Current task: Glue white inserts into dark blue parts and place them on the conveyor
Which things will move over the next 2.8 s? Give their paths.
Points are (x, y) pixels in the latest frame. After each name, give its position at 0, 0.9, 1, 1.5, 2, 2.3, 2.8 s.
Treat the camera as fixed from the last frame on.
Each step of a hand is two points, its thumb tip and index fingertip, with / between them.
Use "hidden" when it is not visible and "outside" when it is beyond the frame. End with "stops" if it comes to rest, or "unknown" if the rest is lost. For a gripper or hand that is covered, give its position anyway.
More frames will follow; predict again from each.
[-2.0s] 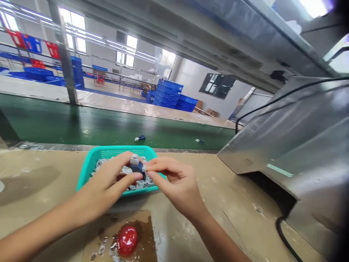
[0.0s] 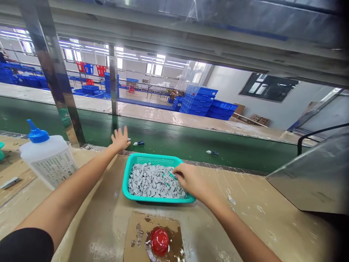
dark blue part with white tip: (139, 143) (140, 138) (140, 140) (142, 142) (145, 143) (161, 163) (169, 183)
small white insert: hidden (189, 237) (188, 237) (175, 242) (175, 243) (180, 236) (188, 198)
left hand: (131, 140)/(128, 129) (138, 138)/(139, 135) (138, 140)/(141, 137) (141, 140)/(141, 138) (147, 146)/(146, 142) (161, 166)/(164, 159) (172, 188)/(175, 179)
right hand: (178, 174)/(172, 178) (191, 239)/(189, 239) (191, 240)/(191, 241) (179, 244)/(177, 246) (180, 244)/(176, 247) (183, 240)/(182, 242) (188, 204)/(189, 200)

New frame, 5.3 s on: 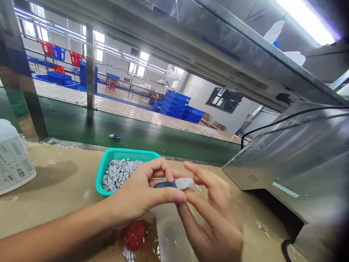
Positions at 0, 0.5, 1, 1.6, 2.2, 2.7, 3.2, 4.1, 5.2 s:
dark blue part with white tip: (172, 185) (132, 155) (121, 146) (121, 146) (121, 146) (121, 146) (121, 146) (121, 146) hidden
dark blue part with white tip: (115, 137) (115, 137) (108, 135) (100, 132) (129, 166) (136, 172) (135, 170) (144, 176) (153, 179)
small white insert: hidden hidden hidden (161, 177) (147, 165) (159, 221) (153, 233) (159, 229) (159, 181)
left hand: (187, 196)/(170, 179) (132, 140)/(135, 128) unknown
right hand: (184, 193)/(177, 185) (156, 178)/(147, 174) (148, 175)/(145, 171) (161, 182)/(157, 182) (153, 169)/(148, 167) (167, 224)/(162, 225) (159, 233)/(154, 237) (166, 233)/(158, 235) (165, 197)/(157, 186)

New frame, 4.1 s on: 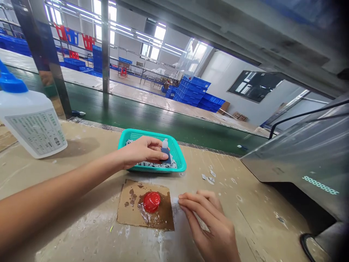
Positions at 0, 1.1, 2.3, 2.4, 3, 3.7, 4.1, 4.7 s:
dark blue part with white tip: (165, 151) (171, 157) hidden hidden (119, 121) (96, 117) stops
dark blue part with white tip: (242, 147) (242, 147) (242, 147) (242, 147) (242, 147) (242, 147) (236, 154) (226, 165)
small white insert: (176, 199) (180, 157) hidden hidden hidden hidden hidden hidden
small white insert: hidden hidden hidden hidden hidden (261, 182) (263, 179) (235, 169)
left hand: (169, 157)/(170, 152) (181, 163)/(179, 156) unknown
right hand: (183, 204)/(176, 204) (184, 172)/(178, 162) (153, 166)/(154, 165) (155, 168)/(155, 165) (164, 161)/(159, 158) (262, 182)/(257, 178) (269, 181)/(261, 178) (236, 174)/(233, 168)

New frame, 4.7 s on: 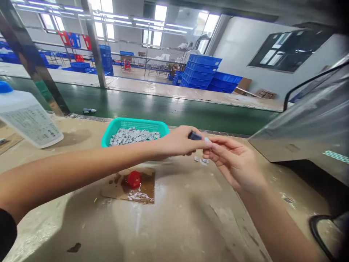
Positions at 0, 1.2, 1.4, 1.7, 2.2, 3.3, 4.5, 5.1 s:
dark blue part with white tip: (195, 137) (122, 123) (123, 130) (131, 135) (138, 132) (137, 143) (144, 145) (136, 151)
small white insert: (207, 140) (148, 180) (146, 180) (148, 181) (149, 178) (134, 133) (136, 135) hidden
left hand: (217, 145)/(207, 147) (128, 126)/(129, 121) (129, 125)/(127, 126) (132, 136)/(135, 130) (133, 134)/(139, 123) (133, 139)/(143, 138) (135, 134)/(147, 131) (133, 137)/(140, 147)
right hand: (208, 145)/(207, 140) (154, 182)/(147, 183) (153, 182)/(146, 183) (154, 182)/(147, 184) (156, 181)/(148, 183) (140, 134)/(133, 133) (143, 140)/(136, 124) (138, 145)/(129, 127)

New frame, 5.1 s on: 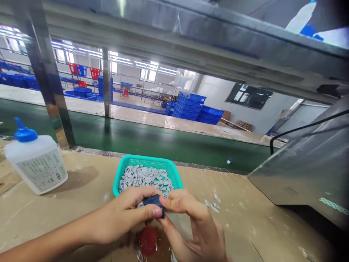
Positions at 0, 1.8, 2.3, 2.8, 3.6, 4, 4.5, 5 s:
dark blue part with white tip: (154, 205) (99, 142) (99, 142) (99, 142) (99, 142) hidden hidden hidden
dark blue part with white tip: (229, 162) (229, 162) (229, 162) (229, 162) (229, 162) (199, 157) (179, 154) (174, 143)
small white insert: hidden hidden hidden hidden (182, 179) (208, 196) (202, 198) (200, 201)

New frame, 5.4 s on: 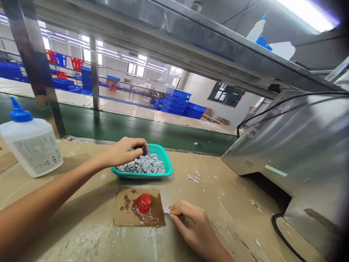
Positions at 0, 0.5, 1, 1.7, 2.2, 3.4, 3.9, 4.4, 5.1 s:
dark blue part with white tip: (144, 151) (138, 151) (142, 159) (156, 172) (156, 158) (183, 161) (136, 139) (117, 131) (117, 131)
dark blue part with white tip: (197, 144) (197, 144) (197, 144) (197, 144) (197, 144) (197, 144) (197, 144) (195, 118) (146, 173)
small white insert: (166, 211) (162, 215) (162, 213) (169, 179) (162, 157) hidden hidden hidden hidden
left hand: (141, 152)/(148, 156) (139, 153)/(145, 153) (145, 164)/(150, 156) (158, 176)/(158, 170) (160, 164)/(160, 153) (189, 170)/(204, 159) (130, 132)/(124, 133) (158, 141)/(158, 139) (169, 178)/(163, 177)
right hand: (173, 212)/(172, 222) (169, 217)/(166, 227) (171, 215)/(168, 228) (175, 185)/(173, 187) (166, 160)/(163, 159) (191, 156)/(177, 151) (151, 176)/(151, 166) (161, 164)/(152, 161) (163, 178)/(167, 177)

